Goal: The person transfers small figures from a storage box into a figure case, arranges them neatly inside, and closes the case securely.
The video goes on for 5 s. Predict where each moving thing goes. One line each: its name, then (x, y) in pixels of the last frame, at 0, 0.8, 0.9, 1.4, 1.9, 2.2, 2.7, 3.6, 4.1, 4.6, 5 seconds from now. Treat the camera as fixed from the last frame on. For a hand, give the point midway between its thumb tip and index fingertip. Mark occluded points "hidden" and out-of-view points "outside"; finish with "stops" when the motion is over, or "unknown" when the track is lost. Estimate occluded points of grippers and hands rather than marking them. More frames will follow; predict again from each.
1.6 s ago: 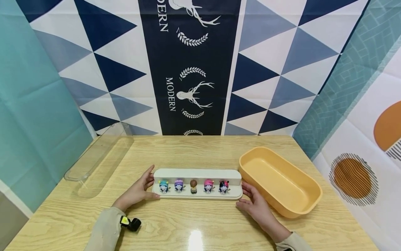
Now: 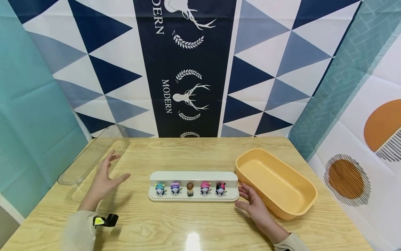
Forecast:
clear plastic case cover: (94, 160) (94, 160) (94, 160) (94, 160) (96, 157) (99, 146) (115, 134) (152, 144) (172, 154) (185, 167) (191, 170)
left hand: (126, 161) (78, 167) (77, 169) (77, 170) (82, 166) (80, 161) (86, 155) (117, 161) (138, 163) (151, 165) (159, 164)

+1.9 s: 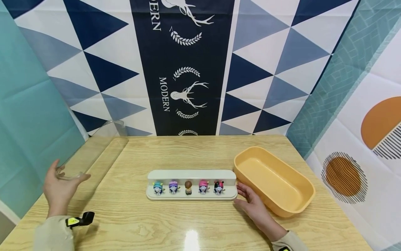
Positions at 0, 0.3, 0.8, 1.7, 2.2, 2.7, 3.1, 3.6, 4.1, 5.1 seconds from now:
clear plastic case cover: (93, 156) (95, 145) (112, 132) (149, 143) (169, 153) (184, 166) (189, 169) (191, 170) (192, 173) (191, 178)
left hand: (78, 165) (76, 161) (82, 155) (114, 160) (135, 162) (149, 165) (157, 163) (162, 164) (164, 166) (163, 174)

